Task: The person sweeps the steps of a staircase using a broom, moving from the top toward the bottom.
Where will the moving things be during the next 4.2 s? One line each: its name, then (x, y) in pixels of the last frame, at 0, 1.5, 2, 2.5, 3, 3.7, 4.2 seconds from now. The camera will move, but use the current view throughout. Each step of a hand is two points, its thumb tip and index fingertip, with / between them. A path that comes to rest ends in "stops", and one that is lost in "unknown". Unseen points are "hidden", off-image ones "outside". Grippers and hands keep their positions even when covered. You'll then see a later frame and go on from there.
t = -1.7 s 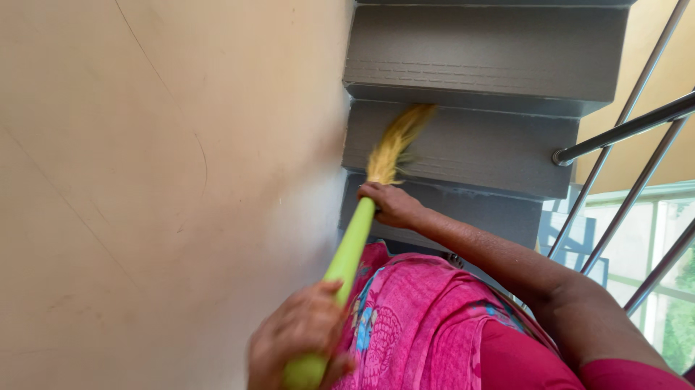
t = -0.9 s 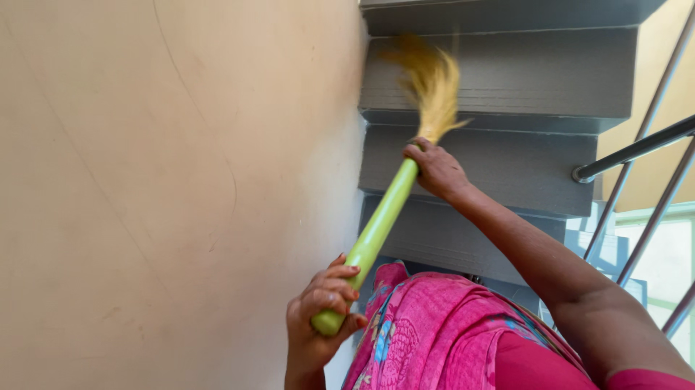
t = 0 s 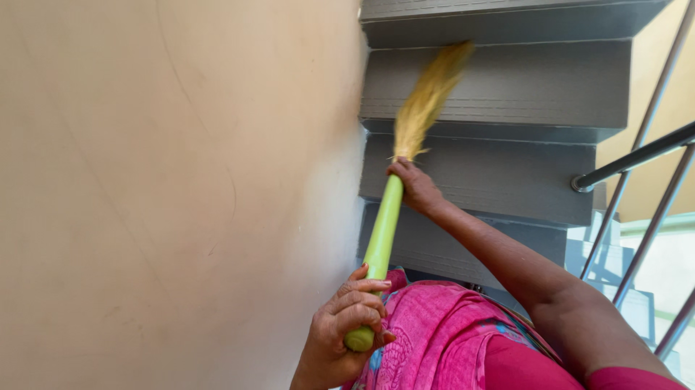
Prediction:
grass broom with green handle: (394, 191) (384, 194) (406, 179) (486, 211) (396, 216) (449, 234) (458, 232)
left hand: (396, 336)/(374, 326) (397, 345)/(379, 338) (381, 302)/(356, 297) (392, 279)/(370, 265) (391, 338)/(373, 330) (407, 320)/(382, 308) (412, 314)/(391, 304)
right hand: (392, 187)/(389, 174) (382, 194)/(379, 174) (411, 173)/(405, 161) (480, 219)/(488, 200) (394, 223)/(390, 206) (451, 241)/(447, 225) (454, 244)/(456, 220)

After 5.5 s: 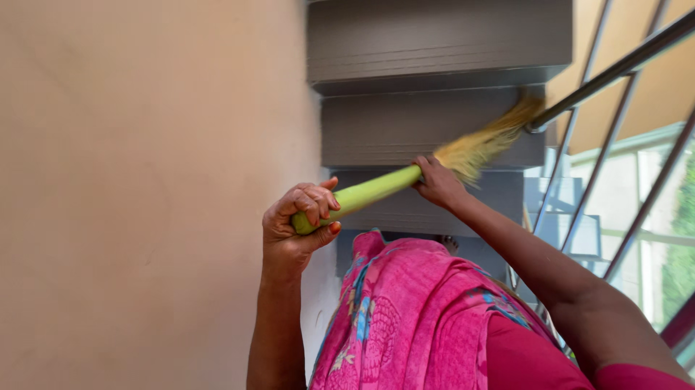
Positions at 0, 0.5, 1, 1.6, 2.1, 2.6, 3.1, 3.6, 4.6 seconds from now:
grass broom with green handle: (413, 174) (324, 179) (414, 185) (333, 172) (361, 195) (439, 194) (344, 196) (377, 200) (289, 206)
left hand: (344, 228)/(314, 222) (295, 196)/(281, 194) (403, 195)/(396, 188) (348, 204)/(331, 195) (380, 225)/(362, 213) (425, 219)/(416, 207) (370, 231)/(357, 213) (386, 235)/(373, 220) (332, 316)/(292, 293)
right hand: (410, 184)/(413, 166) (332, 187)/(333, 167) (416, 194)/(429, 172) (338, 174)/(332, 161) (364, 201)/(356, 186) (444, 198)/(444, 182) (340, 199)/(338, 187) (384, 202)/(375, 189) (293, 203)/(283, 183)

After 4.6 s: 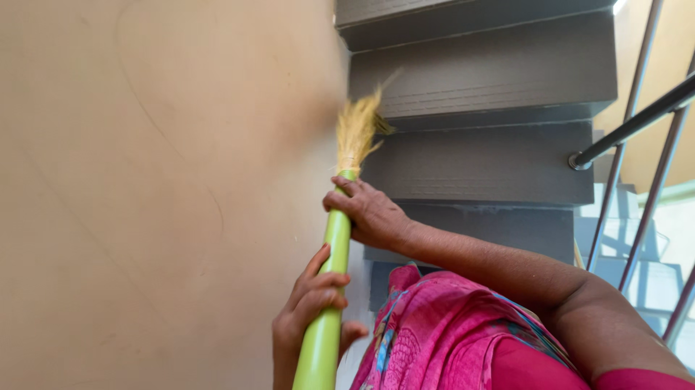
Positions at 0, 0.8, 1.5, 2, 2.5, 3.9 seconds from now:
grass broom with green handle: (339, 225) (436, 171) (442, 176) (343, 202) (399, 224) (390, 239)
left hand: (374, 325)/(339, 301) (433, 207)/(423, 197) (442, 224)/(428, 207) (369, 237)/(349, 228) (417, 260)/(401, 245) (393, 269)/(381, 255)
right hand: (340, 224)/(333, 205) (438, 171)/(437, 158) (442, 175)/(444, 162) (340, 205)/(338, 195) (398, 227)/(393, 216) (395, 244)/(385, 232)

